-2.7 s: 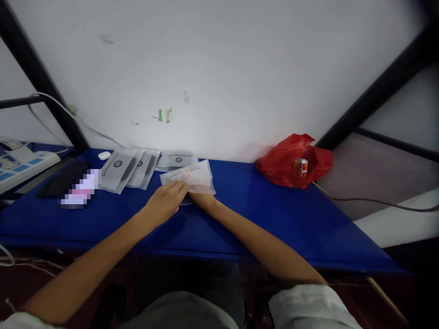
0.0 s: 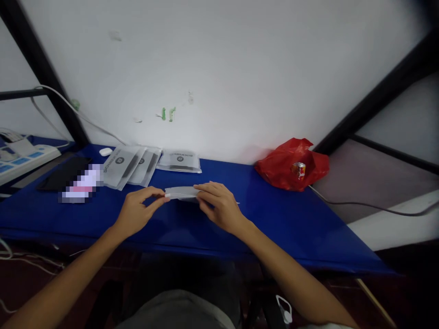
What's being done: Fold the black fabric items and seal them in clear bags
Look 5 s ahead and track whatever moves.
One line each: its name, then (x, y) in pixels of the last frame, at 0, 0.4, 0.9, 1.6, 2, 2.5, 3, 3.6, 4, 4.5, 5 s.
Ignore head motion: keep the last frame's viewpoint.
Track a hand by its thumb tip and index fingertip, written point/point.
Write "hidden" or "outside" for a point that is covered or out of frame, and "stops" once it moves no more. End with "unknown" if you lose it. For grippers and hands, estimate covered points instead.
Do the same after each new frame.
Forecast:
frosted zip bag with logo: (187, 193) (188, 193) (192, 197) (186, 193) (191, 197) (190, 195) (187, 193) (190, 204) (189, 204) (189, 206) (193, 194)
folded black fabric: hidden hidden hidden hidden hidden hidden (189, 197) (193, 207) (192, 208) (192, 210) (195, 200)
left hand: (168, 198)/(166, 197) (172, 196)/(176, 197) (178, 201)/(185, 206) (158, 193)/(161, 197) (171, 202)/(178, 203) (166, 200)/(178, 201) (166, 206)/(172, 204) (174, 199)/(173, 195) (167, 200)/(165, 202) (162, 201)/(163, 206) (165, 184)/(168, 187)
right hand: (199, 199)/(193, 199) (195, 202)/(190, 195) (189, 206)/(183, 205) (211, 198)/(205, 198) (212, 202)/(205, 201) (209, 203)/(204, 203) (218, 198)/(214, 196) (215, 195)/(217, 188) (217, 190)/(218, 192) (217, 190)/(217, 190) (222, 189)/(223, 193)

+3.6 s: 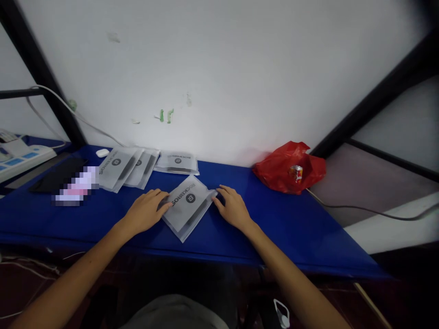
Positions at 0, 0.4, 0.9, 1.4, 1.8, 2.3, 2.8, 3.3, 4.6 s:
frosted zip bag with logo: (187, 207) (187, 207) (186, 209) (190, 197) (202, 171) (202, 166) stops
folded black fabric: (190, 210) (189, 210) (189, 213) (192, 202) (202, 173) hidden hidden hidden hidden
left hand: (171, 202)/(170, 197) (164, 203)/(162, 204) (159, 204)/(160, 209) (162, 186)/(165, 190) (181, 158)/(184, 159) (195, 156)/(195, 152) (201, 165)/(200, 158) (199, 166)/(195, 156) (180, 185)/(181, 180)
right hand: (213, 197)/(214, 191) (214, 193)/(216, 194) (215, 192)/(214, 193) (220, 192)/(221, 196) (226, 178)/(227, 182) (217, 172)/(217, 169) (204, 170)/(204, 160) (204, 169)/(207, 162) (220, 184)/(221, 179)

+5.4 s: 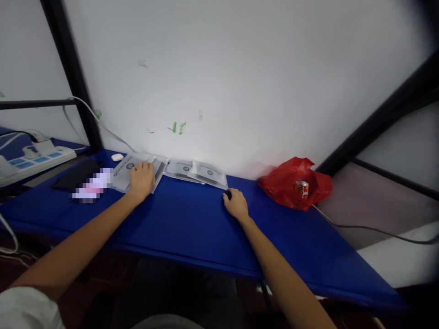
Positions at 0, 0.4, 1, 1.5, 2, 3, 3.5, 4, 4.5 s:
frosted zip bag with logo: (128, 172) (128, 177) (189, 192) (187, 186) (184, 188) (188, 194) (185, 214) (187, 212) (201, 221)
black fabric garment: hidden hidden hidden hidden hidden (190, 198) (192, 216) (193, 213) (207, 218)
left hand: (153, 174)/(152, 169) (145, 176)/(150, 173) (190, 206)/(197, 204) (185, 195)/(190, 197) (207, 204)/(206, 203) (165, 209)/(162, 213) (200, 198)/(199, 192) (194, 189)/(191, 189) (183, 191)/(184, 195)
right hand: (224, 194)/(225, 191) (224, 194)/(225, 191) (230, 190)/(225, 189) (213, 201)/(210, 200) (212, 201)/(209, 202) (219, 197)/(215, 198) (217, 204)/(216, 202) (207, 204)/(208, 202) (209, 204)/(208, 200)

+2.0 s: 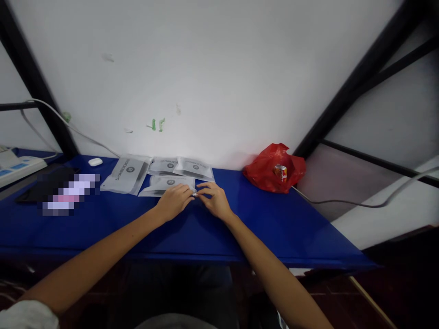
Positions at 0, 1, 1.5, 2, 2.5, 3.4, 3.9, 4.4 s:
frosted zip bag with logo: (168, 186) (172, 191) (172, 211) (174, 209) (189, 215) (196, 218) (190, 215) (124, 193)
black fabric garment: hidden (174, 194) (179, 212) (180, 210) (194, 212) (199, 212) (198, 208) (197, 198)
left hand: (192, 198)/(191, 197) (148, 209)/(145, 214) (185, 193)/(185, 187) (179, 186)/(177, 186) (168, 189)/(170, 193) (174, 193)/(173, 196) (163, 189)/(165, 192) (121, 164)/(123, 167)
right hand: (197, 195)/(194, 196) (204, 190)/(200, 191) (203, 197)/(202, 195) (193, 199)/(194, 197) (195, 198)/(194, 194) (199, 204)/(193, 200) (202, 201)/(201, 202) (206, 196)/(207, 199)

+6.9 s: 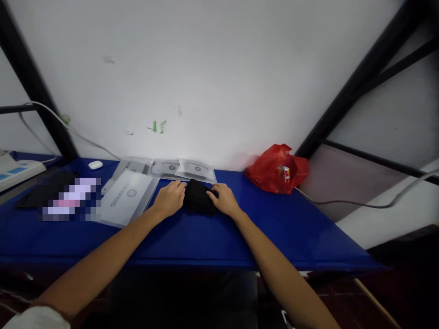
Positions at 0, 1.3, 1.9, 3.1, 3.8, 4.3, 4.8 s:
black fabric garment: (198, 197) (188, 194) (188, 193) (188, 202) (199, 200) (190, 199) (193, 199)
left hand: (184, 190)/(187, 187) (191, 207)/(192, 201) (193, 204)/(194, 204) (159, 187)/(159, 179) (168, 194)/(167, 188) (152, 198)/(151, 197) (169, 192)/(172, 187)
right hand: (207, 192)/(209, 194) (207, 192)/(207, 195) (210, 189)/(209, 191) (213, 196)/(214, 201) (229, 196)/(224, 193) (212, 200)/(215, 197) (211, 199)/(213, 192)

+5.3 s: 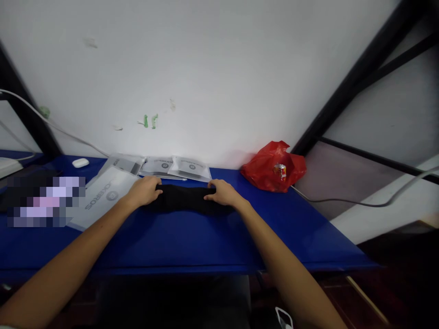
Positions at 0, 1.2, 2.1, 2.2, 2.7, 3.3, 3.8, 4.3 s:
black fabric garment: (185, 199) (186, 209) (190, 218) (189, 217) (190, 213) (189, 212) (190, 210) (192, 214)
left hand: (161, 190)/(161, 188) (168, 218)/(166, 207) (169, 213)/(168, 211) (173, 202)/(170, 196) (172, 199)/(170, 192) (171, 198)/(170, 192) (171, 199)/(168, 189) (171, 221)/(172, 218)
right hand: (205, 198)/(207, 188) (204, 217)/(200, 205) (219, 211)/(224, 216) (220, 197)/(225, 197) (239, 192)/(235, 196) (221, 195)/(221, 187) (221, 198)/(225, 190) (212, 218)/(211, 214)

